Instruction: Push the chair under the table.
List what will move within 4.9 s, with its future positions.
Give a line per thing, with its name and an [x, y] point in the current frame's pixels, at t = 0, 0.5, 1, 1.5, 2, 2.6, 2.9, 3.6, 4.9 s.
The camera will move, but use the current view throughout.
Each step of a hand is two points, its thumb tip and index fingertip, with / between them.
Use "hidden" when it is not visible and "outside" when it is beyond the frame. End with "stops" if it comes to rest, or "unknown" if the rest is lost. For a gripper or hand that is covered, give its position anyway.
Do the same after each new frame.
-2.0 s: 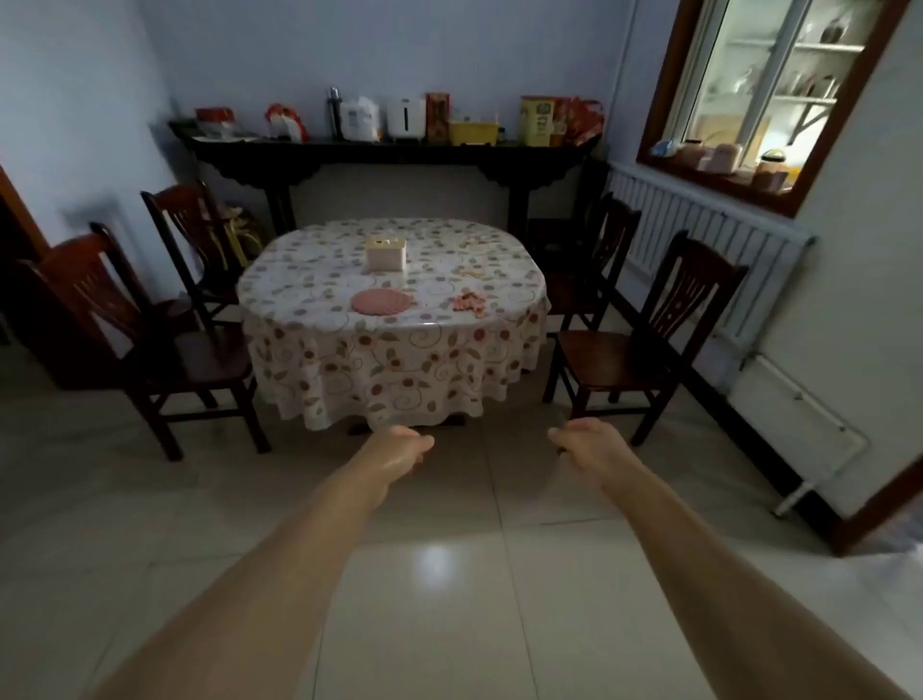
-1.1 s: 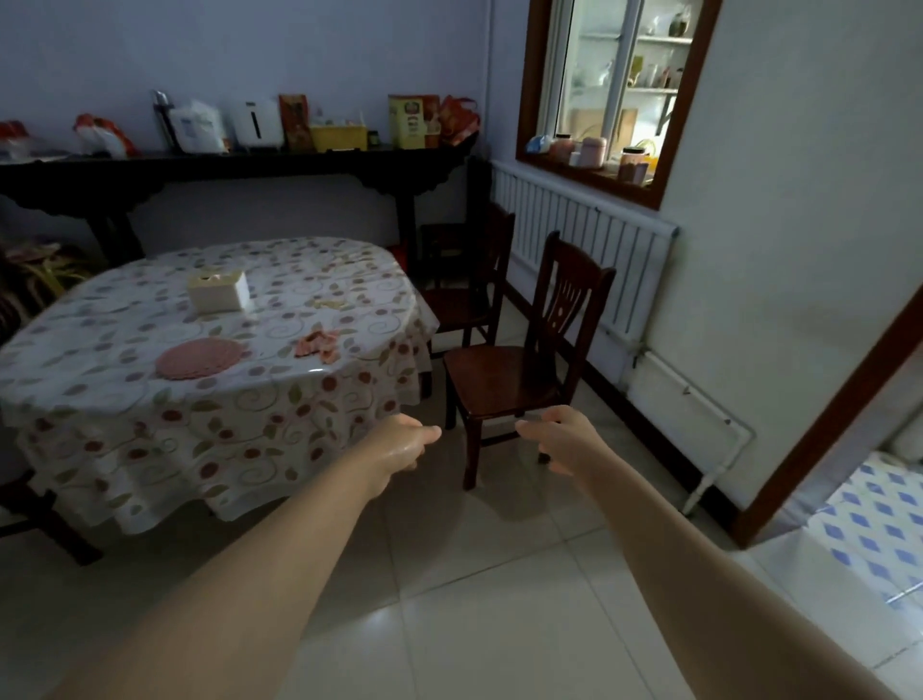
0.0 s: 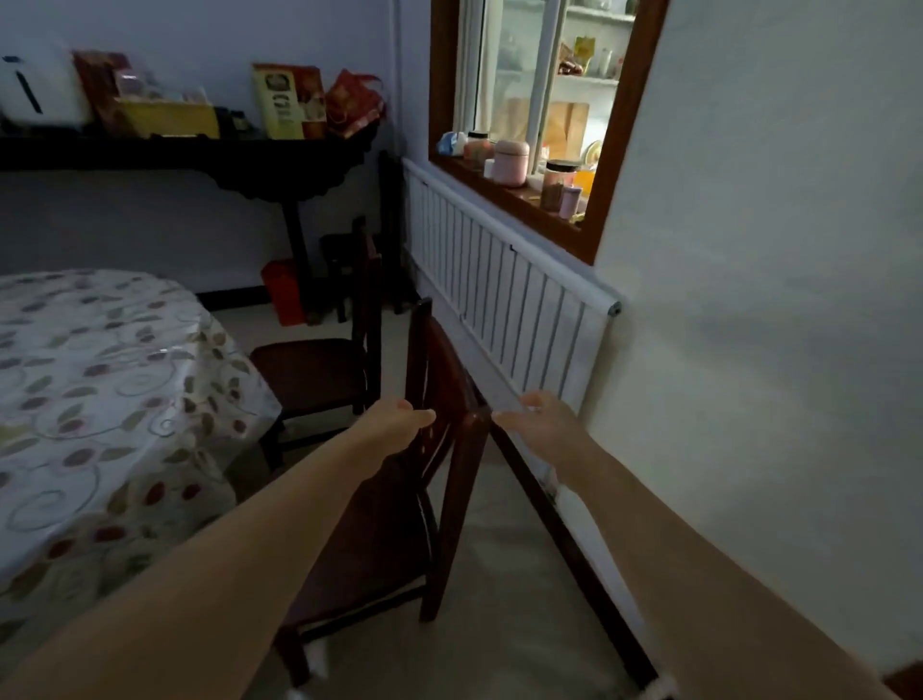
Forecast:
dark wooden chair: [433, 459] [433, 459] [429, 443] [405, 436] [298, 450] [199, 451] [173, 457] [162, 470] [175, 478]
left hand: [430, 409]/[420, 420] [465, 381]/[457, 388] [480, 394]/[453, 384] [433, 392]/[410, 383] [262, 386]/[238, 371] [151, 381]/[127, 368] [117, 386]/[89, 380] [109, 414]/[86, 408] [129, 418]/[104, 408]
right hand: [489, 410]/[510, 402] [494, 359]/[482, 344] [466, 354]/[448, 347] [425, 346]/[412, 336] [283, 348]/[243, 329] [190, 345]/[168, 323] [157, 349]/[127, 337] [149, 363]/[122, 354] [168, 365]/[153, 360]

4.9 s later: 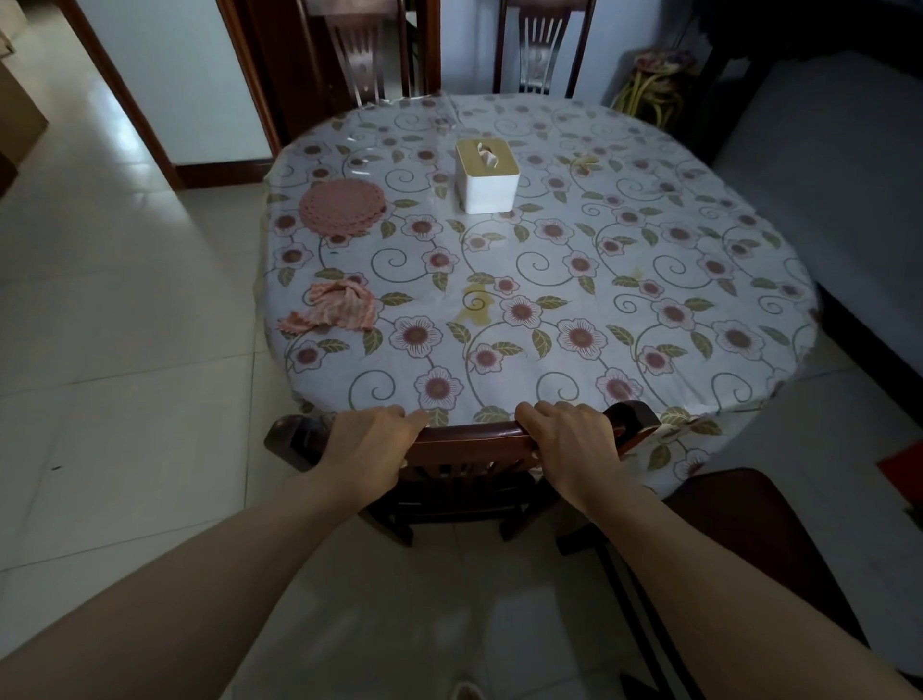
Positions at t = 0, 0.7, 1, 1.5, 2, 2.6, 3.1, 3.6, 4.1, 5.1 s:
dark wooden chair: [464, 469] [462, 475] [473, 472] [470, 469] [496, 471] stops
dark wooden chair: [764, 556] [764, 556] [764, 556] [764, 556] [764, 556] [764, 556] [764, 556] outside outside [815, 403]
left hand: [405, 444]/[417, 410] [406, 451]/[409, 419] [414, 450]/[430, 413] [414, 454]/[419, 409] [475, 497]/[476, 414] outside outside outside outside [881, 361]/[866, 325]
right hand: [529, 444]/[525, 424] [527, 444]/[519, 414] [544, 443]/[532, 413] [542, 453]/[530, 404] [589, 538]/[602, 426] outside outside outside outside outside

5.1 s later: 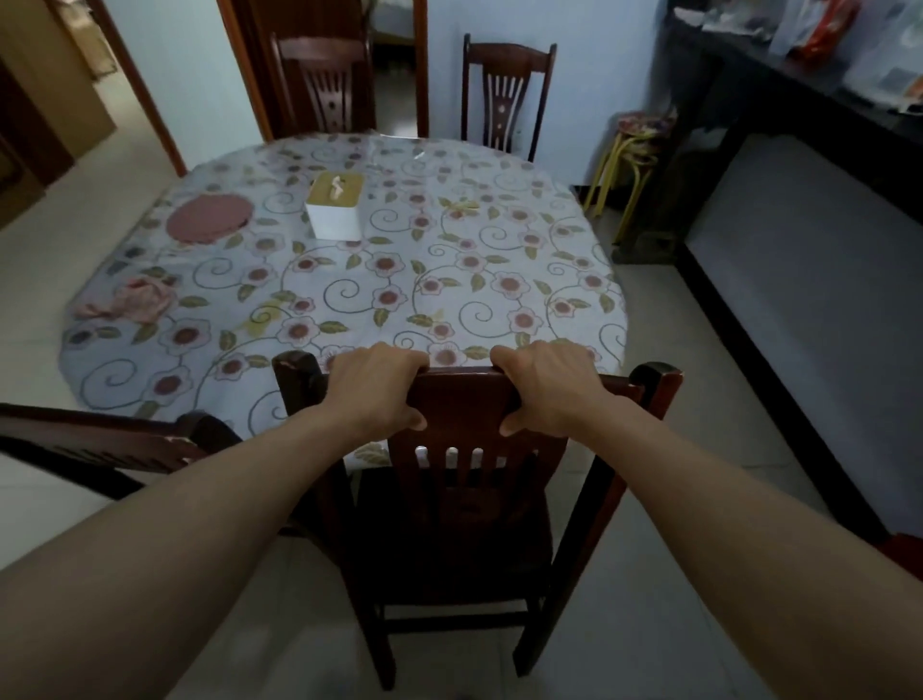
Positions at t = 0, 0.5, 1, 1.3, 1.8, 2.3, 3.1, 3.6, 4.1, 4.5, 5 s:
dark wooden chair: [464, 462] [452, 474] [460, 514] [463, 496] [473, 481] [473, 469] [486, 465] [515, 471] stops
left hand: [430, 418]/[417, 379] [403, 449]/[399, 413] [391, 516]/[402, 480] [400, 492]/[406, 458] [434, 452]/[434, 424] [440, 445]/[443, 420] [455, 461]/[452, 386] [508, 464]/[503, 393] [694, 383]/[674, 324] [738, 301]/[715, 253] [731, 187]/[708, 154]
right hand: [496, 429]/[508, 374] [473, 452]/[476, 409] [489, 515]/[480, 476] [490, 490]/[486, 457] [502, 468]/[505, 434] [509, 457]/[506, 423] [501, 474]/[505, 392] [553, 479]/[571, 389] [755, 407]/[759, 330] [784, 317]/[784, 249] [762, 196]/[764, 146]

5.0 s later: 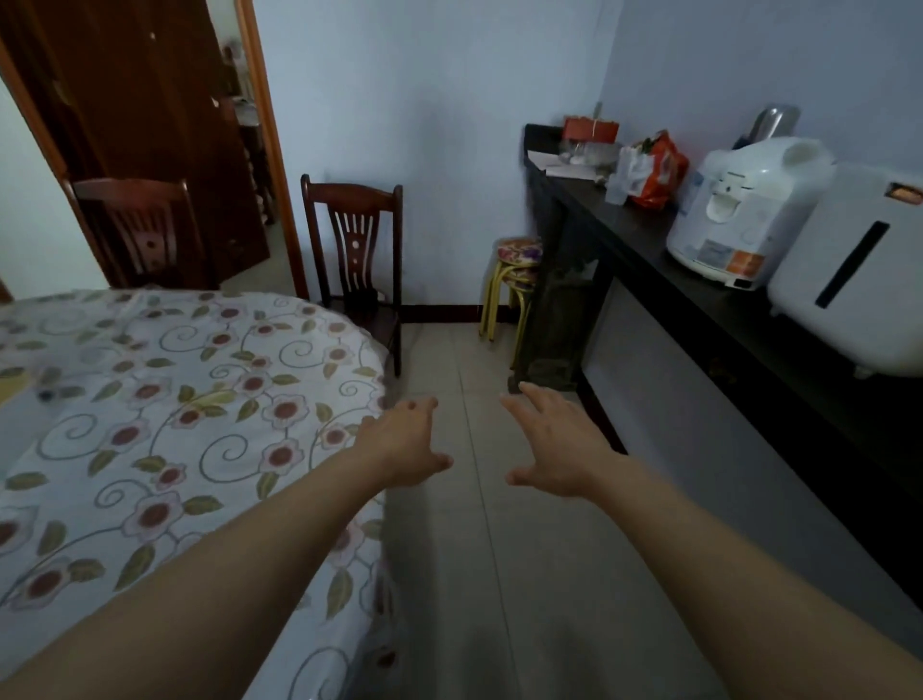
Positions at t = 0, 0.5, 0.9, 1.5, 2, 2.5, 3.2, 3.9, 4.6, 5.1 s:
dark wooden chair with a label: [355, 248] [355, 248] [355, 248] [355, 248] [355, 248] [355, 248] [353, 240] [326, 244] [306, 256] [298, 272]
left hand: [453, 455]/[432, 392] [482, 302]/[457, 276] [454, 246]/[433, 228] [419, 193]/[403, 186] [383, 182]/[364, 178] [356, 183]/[339, 187] [374, 201]/[358, 201] [344, 206]/[334, 202] [320, 225]/[317, 217] [318, 251]/[311, 241]
right hand: [499, 472]/[503, 387] [514, 307]/[504, 263] [481, 251]/[469, 217] [441, 196]/[429, 173] [400, 179]/[382, 162] [359, 185]/[336, 170] [356, 200]/[336, 194] [305, 196]/[300, 197] [286, 221]/[275, 212] [271, 241]/[269, 235]

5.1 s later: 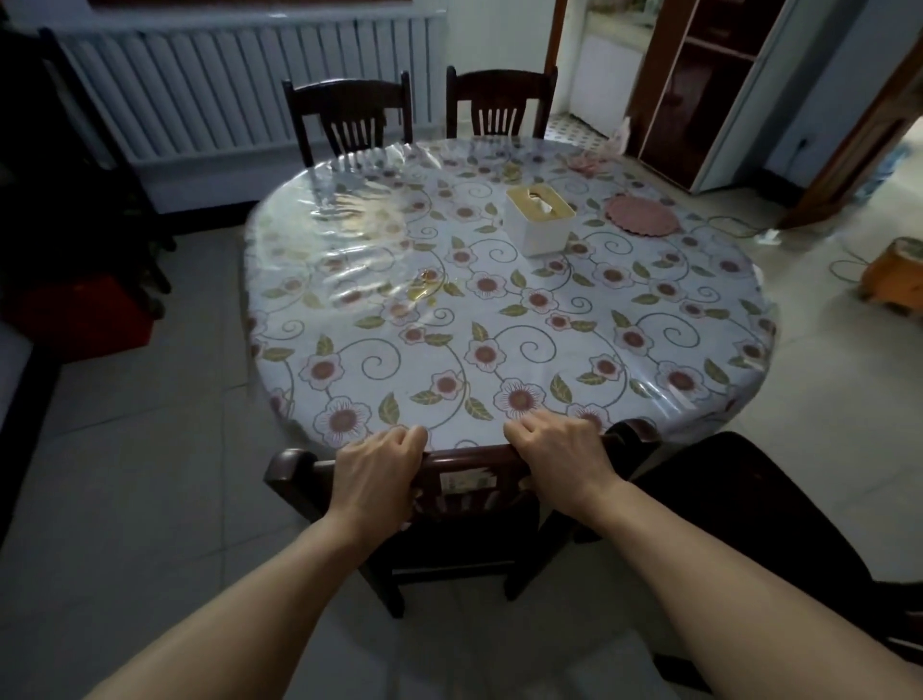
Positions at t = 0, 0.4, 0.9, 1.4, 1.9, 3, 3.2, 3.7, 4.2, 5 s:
dark wooden chair with a label: [467, 498] [472, 499] [485, 497] [497, 498] [533, 473] [550, 470] stops
dark wooden chair with two stickers: [822, 556] [822, 556] [822, 556] [822, 556] [822, 556] [822, 556] [822, 556] [822, 556] [822, 556] outside
left hand: [412, 496]/[412, 457] [414, 494]/[417, 464] [423, 500]/[432, 469] [441, 488]/[439, 468] [489, 473]/[486, 447] [544, 495]/[524, 404] [633, 517]/[616, 416] outside/[899, 498] outside outside
right hand: [537, 479]/[526, 452] [542, 483]/[533, 457] [554, 487]/[545, 465] [564, 456]/[551, 446] [602, 426]/[592, 419] [623, 490]/[627, 387] [686, 516]/[704, 405] outside outside outside

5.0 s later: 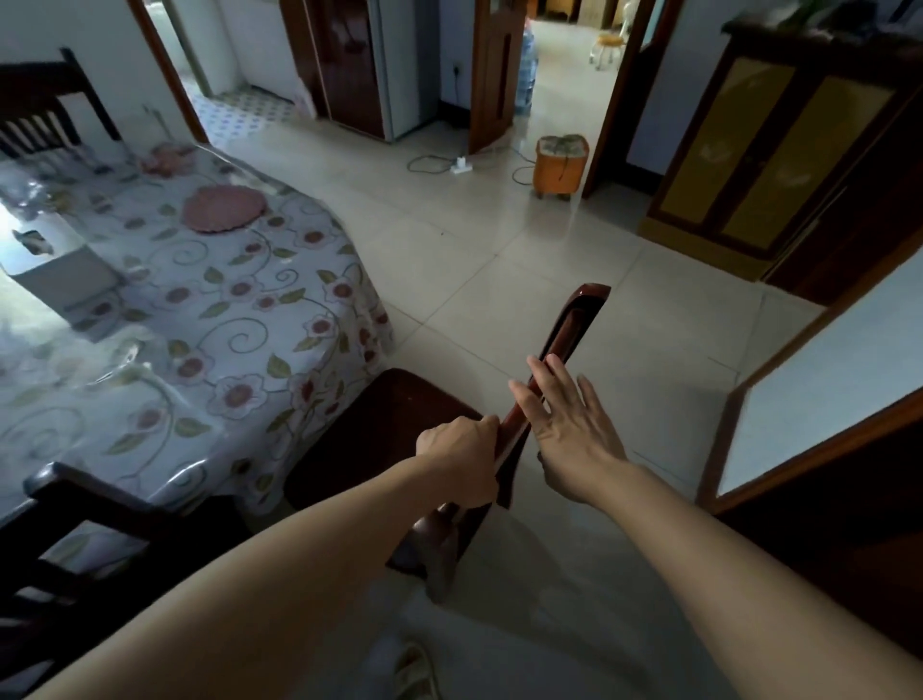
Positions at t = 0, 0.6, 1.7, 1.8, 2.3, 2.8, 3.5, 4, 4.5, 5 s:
dark wooden chair with two stickers: [505, 455] [403, 357] [327, 374] [327, 380] [351, 399] [326, 402] [335, 401] [344, 390] stops
left hand: [492, 476]/[495, 436] [316, 317]/[326, 292] [279, 327]/[249, 310] [279, 338]/[252, 322] [303, 371]/[295, 350] [259, 378]/[257, 362] [270, 376]/[263, 359] [313, 347]/[254, 301] [321, 256]/[283, 227] [378, 167]/[340, 143]
right hand: [548, 439]/[514, 366] [402, 278]/[374, 231] [328, 289]/[309, 265] [328, 297]/[310, 276] [380, 334]/[350, 313] [333, 328]/[313, 316] [338, 331]/[304, 312] [334, 332]/[292, 269] [350, 257]/[320, 202] [400, 161]/[372, 118]

